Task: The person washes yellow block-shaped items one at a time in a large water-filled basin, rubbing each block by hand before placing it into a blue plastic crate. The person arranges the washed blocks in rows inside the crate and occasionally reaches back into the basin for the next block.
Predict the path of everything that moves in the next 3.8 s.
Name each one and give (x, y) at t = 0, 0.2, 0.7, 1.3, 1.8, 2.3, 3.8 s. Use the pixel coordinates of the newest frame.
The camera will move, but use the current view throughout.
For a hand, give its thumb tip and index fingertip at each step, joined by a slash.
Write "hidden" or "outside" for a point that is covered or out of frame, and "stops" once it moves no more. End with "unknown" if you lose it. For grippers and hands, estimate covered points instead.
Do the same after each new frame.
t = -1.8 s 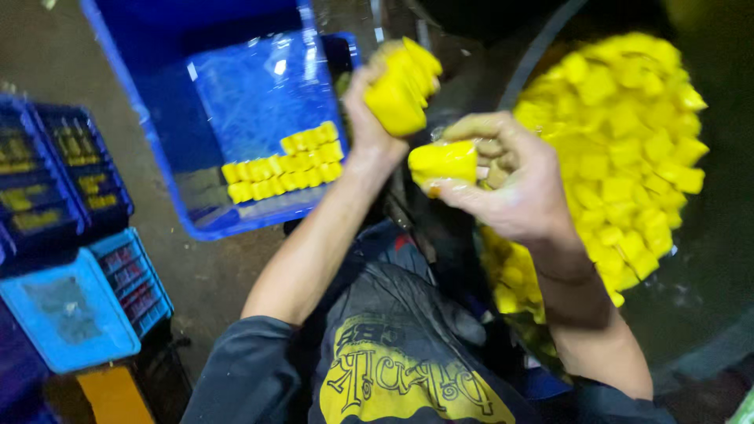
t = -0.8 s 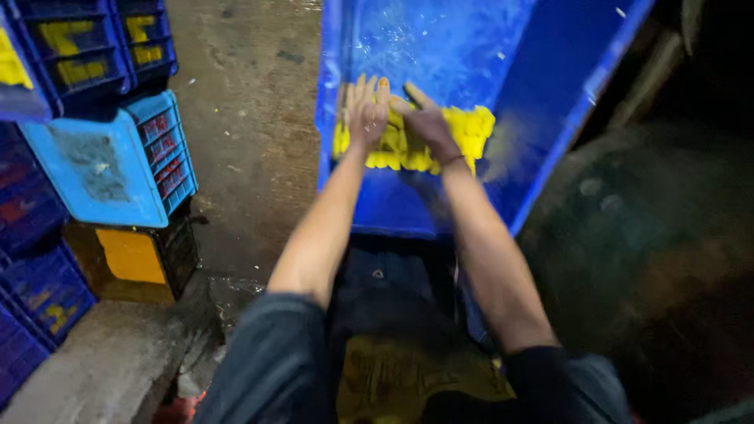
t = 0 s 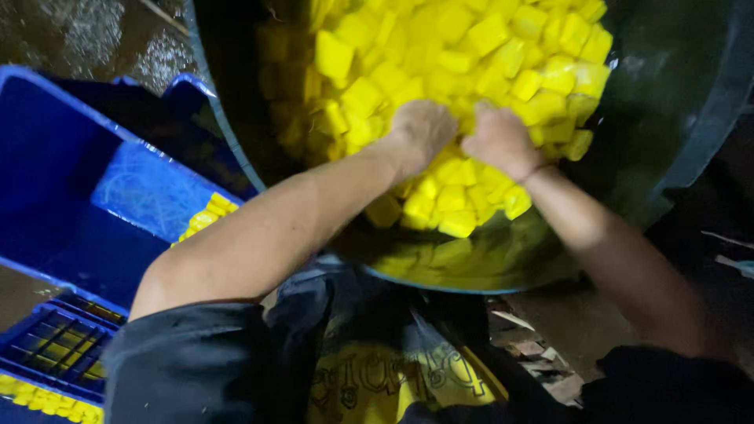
stack of yellow blocks: hidden hidden hidden (422, 2) outside (151, 9) (123, 181)
left hand: (439, 135)/(439, 136) (416, 117)/(417, 101) (438, 67)/(437, 42) (431, 0)/outside outside (72, 27)/outside (148, 147)/(144, 149)
right hand: (469, 137)/(480, 120) (454, 146)/(461, 135) (487, 10)/(499, 4) (483, 7)/outside outside (386, 32)/outside (164, 259)/(151, 227)

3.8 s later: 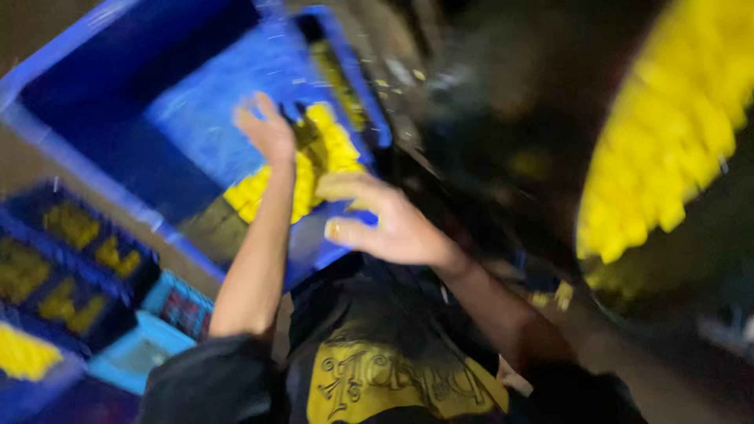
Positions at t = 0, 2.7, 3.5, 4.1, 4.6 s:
stack of yellow blocks: hidden outside (242, 162) (254, 167) hidden
left hand: (265, 77)/(248, 74) outside (222, 184)/(252, 148) (246, 154)/(239, 164) (626, 195)/(659, 173)
right hand: (338, 229)/(328, 189) (553, 80)/(562, 47) (233, 167)/(238, 158) (274, 170)/(265, 148) (611, 203)/(610, 190)

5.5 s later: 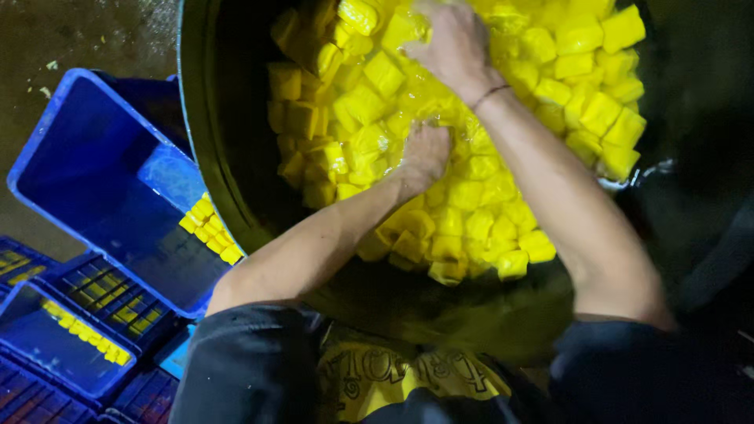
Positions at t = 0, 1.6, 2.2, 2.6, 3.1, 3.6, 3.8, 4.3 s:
stack of yellow blocks: hidden (210, 71) (217, 186) (227, 164) (142, 168) hidden hidden hidden
left hand: (445, 142)/(445, 135) (151, 63)/(172, 25) (201, 175)/(239, 146) (192, 165)/(211, 154) (184, 134)/(181, 139) (440, 164)/(439, 167) (403, 169)/(406, 162) (467, 164)/(466, 155)
right hand: (404, 50)/(418, 13) (373, 99)/(351, 72) (206, 211)/(190, 182) (221, 176)/(223, 142) (173, 237)/(172, 211) (495, 190)/(490, 164) (496, 175)/(487, 163) (527, 53)/(539, 44)

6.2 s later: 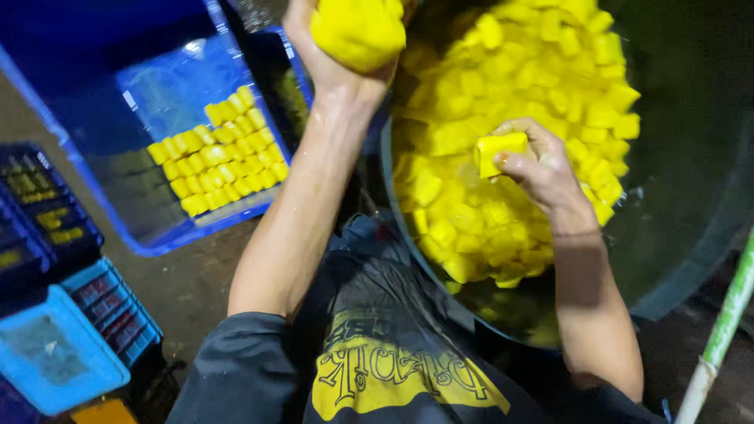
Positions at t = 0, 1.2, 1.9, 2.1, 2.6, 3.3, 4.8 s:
stack of yellow blocks: (358, 32) (185, 140) hidden hidden hidden hidden hidden
stack of yellow blocks: hidden hidden hidden hidden hidden (482, 151) (340, 29)
left hand: outside (145, 96)/(154, 100) (472, 141)/(482, 124) (462, 210)/(466, 207) (424, 204)/(426, 201) (477, 159)/(495, 148) outside
right hand: (496, 158)/(494, 135) (156, 118)/(168, 103) (488, 194)/(497, 174) (480, 240)/(489, 226) (484, 215)/(480, 189) (502, 106)/(510, 89) (447, 159)/(439, 126)

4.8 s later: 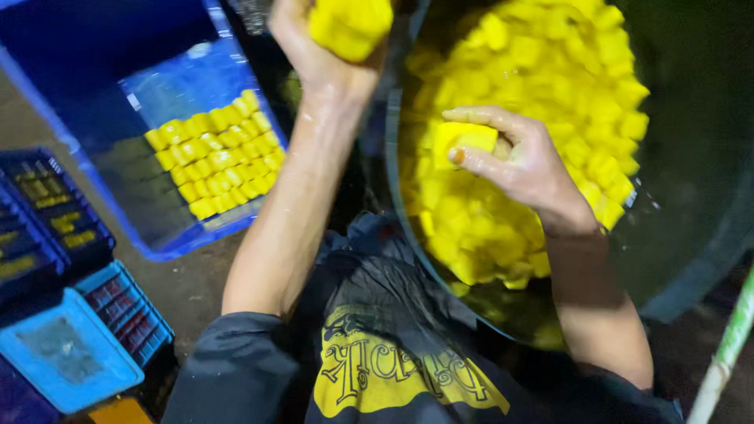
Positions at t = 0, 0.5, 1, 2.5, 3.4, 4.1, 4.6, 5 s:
stack of yellow blocks: (350, 26) (256, 139) (229, 91) hidden hidden hidden hidden hidden
stack of yellow blocks: hidden hidden hidden hidden (510, 96) (525, 26) (351, 12) (265, 106)
left hand: outside (222, 112)/(262, 93) (180, 86)/(205, 91) (456, 175)/(456, 172) (518, 71)/(523, 67) outside outside (259, 81)/(280, 54)
right hand: (463, 157)/(454, 123) (236, 167)/(216, 121) (199, 95)/(218, 68) (518, 202)/(516, 185) (566, 107)/(574, 86) (550, 17)/(549, 4) (494, 57)/(490, 33) (234, 151)/(226, 50)

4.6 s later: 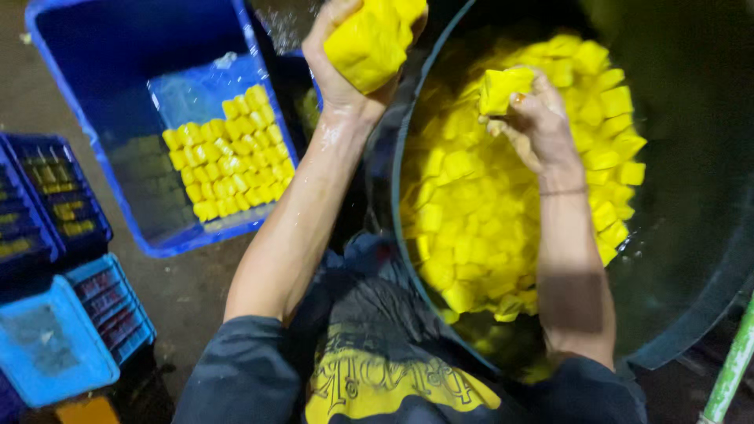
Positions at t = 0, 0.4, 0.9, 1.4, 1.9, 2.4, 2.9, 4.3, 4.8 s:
stack of yellow blocks: (371, 42) (283, 118) (179, 97) (205, 121) hidden hidden hidden hidden hidden
stack of yellow blocks: hidden hidden hidden hidden hidden hidden hidden (526, 98) (380, 63)
left hand: (346, 8)/outside (279, 96)/(301, 74) (167, 147)/(199, 131) (212, 108)/(207, 104) (265, 51)/(248, 26) (456, 213)/(454, 211) (456, 196)/(457, 191) (509, 72)/(531, 68) (336, 29)/(369, 24)
right hand: (499, 94)/(497, 72) (249, 156)/(254, 66) (165, 108)/(188, 101) (195, 120)/(205, 107) (247, 206)/(254, 167) (472, 246)/(474, 235) (498, 213)/(494, 201) (543, 122)/(517, 114) (452, 167)/(461, 136)

